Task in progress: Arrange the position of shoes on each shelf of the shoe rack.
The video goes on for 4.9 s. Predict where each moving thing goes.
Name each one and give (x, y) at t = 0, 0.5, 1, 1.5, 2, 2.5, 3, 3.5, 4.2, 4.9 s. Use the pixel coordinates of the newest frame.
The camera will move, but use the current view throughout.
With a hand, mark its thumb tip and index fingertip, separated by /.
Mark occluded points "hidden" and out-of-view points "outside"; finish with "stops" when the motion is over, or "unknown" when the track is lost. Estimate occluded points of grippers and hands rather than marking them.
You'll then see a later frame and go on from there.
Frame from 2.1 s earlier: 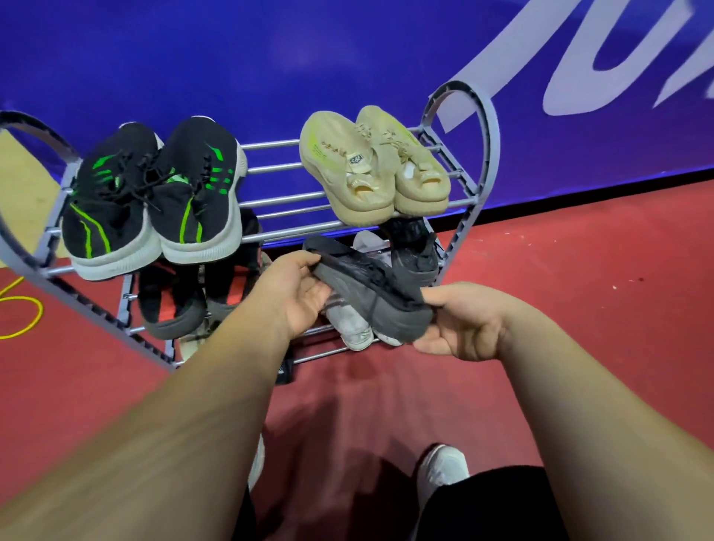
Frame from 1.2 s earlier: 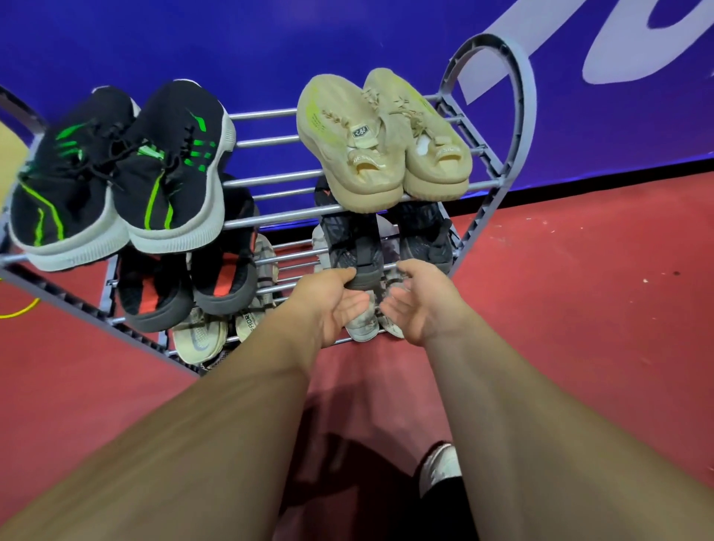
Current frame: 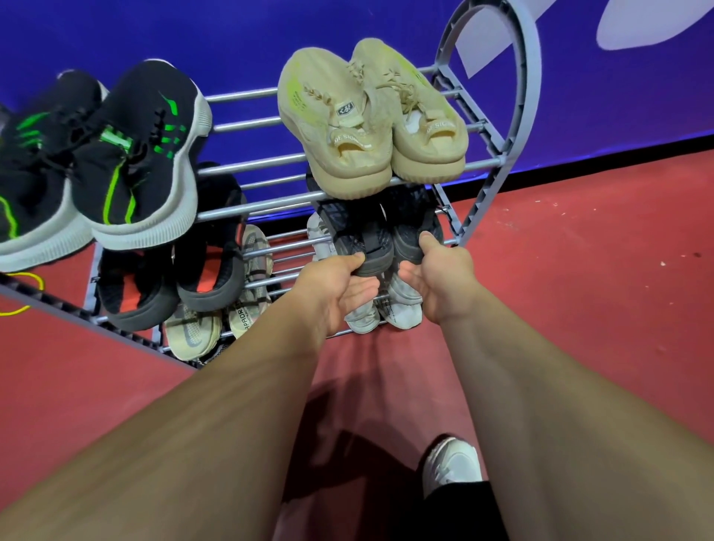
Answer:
white sneaker with black heel lettering: (357, 312) (357, 312) (357, 312) (357, 312) (331, 277) (256, 347) (227, 452) (296, 437) (351, 300) (338, 274)
left hand: (364, 259)/(369, 269) (368, 254)/(374, 271) (330, 314)/(334, 322) (345, 303)/(345, 307) (347, 314)/(350, 315) (270, 350)/(278, 342) (242, 352)/(255, 361) (261, 361)/(262, 364) (349, 290)/(356, 296) (345, 303)/(336, 295)
right hand: (418, 234)/(415, 249) (424, 228)/(416, 248) (411, 305)/(411, 314) (389, 312)/(382, 314) (407, 318)/(402, 323) (376, 330)/(383, 334) (389, 339)/(407, 341) (375, 346)/(393, 387) (366, 293)/(358, 303) (401, 279)/(401, 300)

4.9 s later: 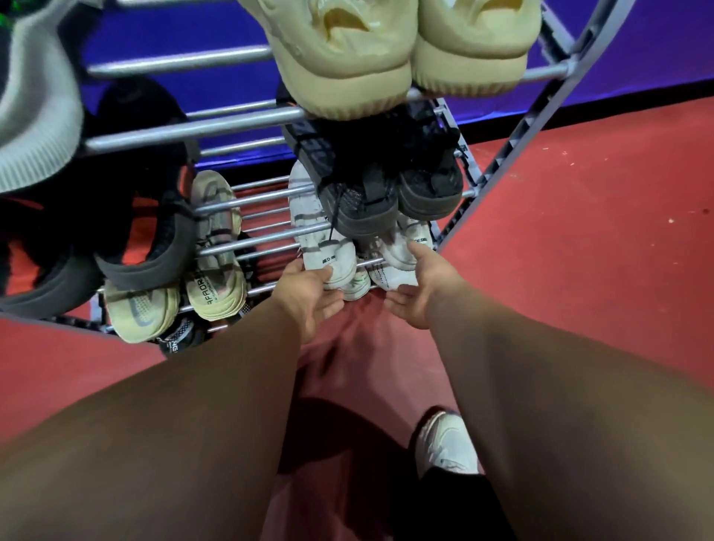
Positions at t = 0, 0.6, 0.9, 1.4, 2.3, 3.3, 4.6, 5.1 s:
white sneaker with black heel lettering: (324, 236) (342, 245) (346, 246) (345, 246) (339, 245) (325, 219) stops
left hand: (332, 270)/(321, 260) (350, 274)/(338, 260) (350, 273)/(343, 258) (346, 271)/(338, 258) (345, 275)/(332, 259) (295, 302)/(294, 312) (137, 336)/(139, 338) (141, 323)/(152, 318)
right hand: (400, 241)/(399, 266) (408, 270)/(398, 265) (409, 269)/(392, 268) (402, 264)/(403, 259) (400, 262)/(400, 258) (396, 299)/(401, 308) (217, 311)/(224, 320) (215, 289)/(227, 297)

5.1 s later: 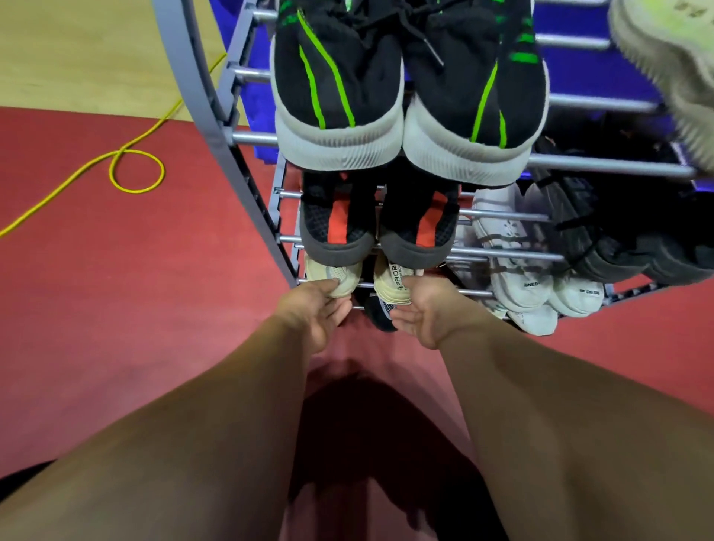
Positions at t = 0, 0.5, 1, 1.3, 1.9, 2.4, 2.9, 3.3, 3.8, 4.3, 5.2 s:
beige knit sneaker: (332, 277) (324, 279) (302, 390) (377, 411) (479, 332) (479, 250) (472, 242) (415, 274) (412, 277) (399, 278) (391, 275)
beige knit sneaker: (396, 279) (396, 279) (396, 279) (396, 279) (399, 280) (402, 281) (393, 280) (334, 280) (334, 281) (350, 280) (345, 275)
left hand: (340, 287)/(343, 285) (323, 298)/(329, 292) (232, 394)/(233, 396) (263, 387)/(284, 370) (374, 294)/(385, 310) (403, 289)/(394, 304) (387, 286)/(395, 285) (331, 284)/(336, 284) (327, 284)/(315, 283) (340, 282)/(332, 286) (336, 268)/(328, 275)
right hand: (401, 278)/(399, 286) (403, 294)/(404, 300) (421, 352)/(434, 365) (477, 379)/(478, 386) (525, 332)/(520, 358) (499, 265)/(478, 274) (469, 267)/(460, 267) (407, 270)/(399, 271) (402, 279)/(417, 271) (391, 283)/(408, 273) (383, 273)/(397, 267)

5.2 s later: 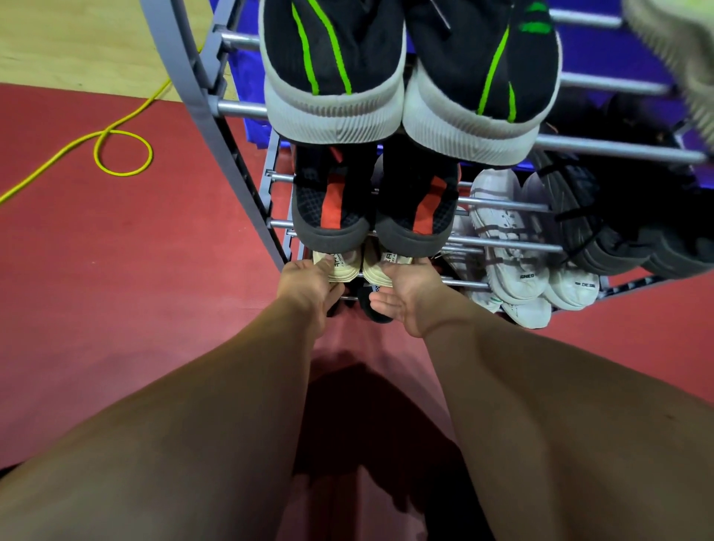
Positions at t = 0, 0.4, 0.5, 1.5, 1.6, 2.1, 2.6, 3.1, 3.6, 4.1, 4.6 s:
black sneaker with white mesh pattern: (376, 302) (376, 302) (376, 302) (376, 302) (376, 302) (376, 302) (378, 303) (379, 304) (392, 298) (381, 297) (433, 314)
left hand: (330, 257)/(321, 264) (368, 303)/(378, 310) (414, 314)/(419, 320) (510, 295)/(503, 260) (515, 294)/(508, 261) (345, 314)/(354, 312) (339, 318)/(345, 296) (342, 325)/(348, 297) (356, 315)/(360, 299) (355, 327)/(358, 329) (385, 320)/(388, 323)
right hand: (378, 263)/(392, 257) (424, 271)/(417, 277) (457, 285)/(452, 291) (559, 323)/(552, 328) (534, 336)/(530, 342) (409, 336)/(408, 342) (389, 308)/(389, 306) (380, 310)/(381, 309) (404, 312)/(406, 305) (386, 303)/(383, 300) (468, 352)/(451, 344)

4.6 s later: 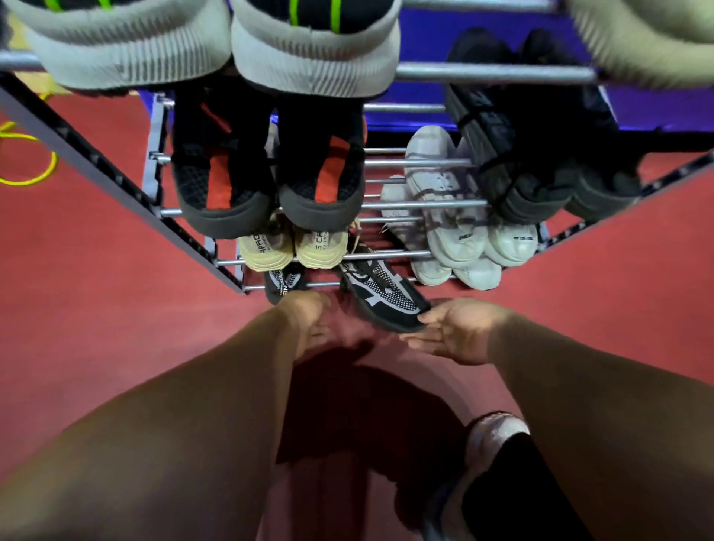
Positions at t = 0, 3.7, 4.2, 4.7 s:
black sneaker with white mesh pattern: (383, 290) hidden (312, 281) (313, 282)
left hand: (328, 304)/(333, 306) (281, 306)/(282, 290) (287, 306)/(293, 287) (292, 306)/(287, 276)

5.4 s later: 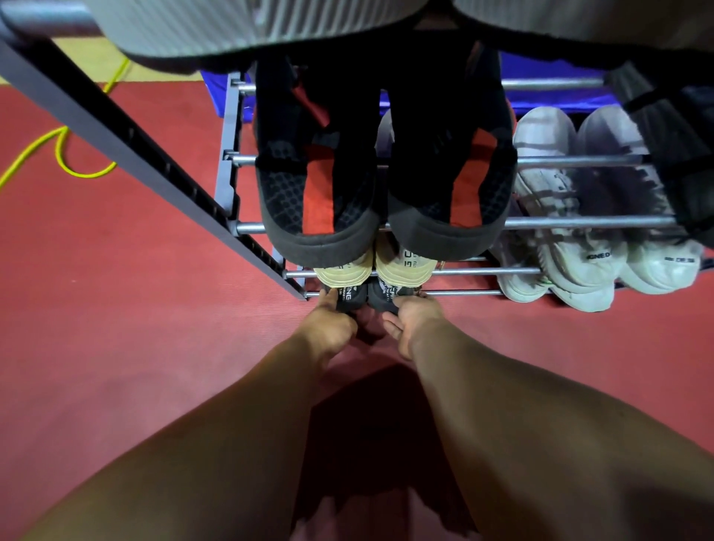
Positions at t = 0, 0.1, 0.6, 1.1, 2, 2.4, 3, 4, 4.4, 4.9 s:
black sneaker with white mesh pattern: (388, 296) (387, 295) (425, 282) (425, 282) (425, 282) (425, 282) (425, 282) hidden hidden hidden
white sneaker with green accents: (585, 297) (585, 297) (585, 297) (585, 297) (582, 296) (577, 294) outside hidden hidden hidden
left hand: (349, 330)/(361, 293) (350, 331)/(358, 293) (434, 318)/(447, 323) (546, 291)/(527, 285) (533, 275)/(517, 279) (525, 284)/(521, 287) (608, 410)/(613, 423) unknown
right hand: (391, 301)/(397, 294) (389, 300)/(393, 295) (496, 301)/(489, 301) (619, 321)/(621, 321) (602, 297)/(595, 302) (602, 298)/(593, 298) outside unknown

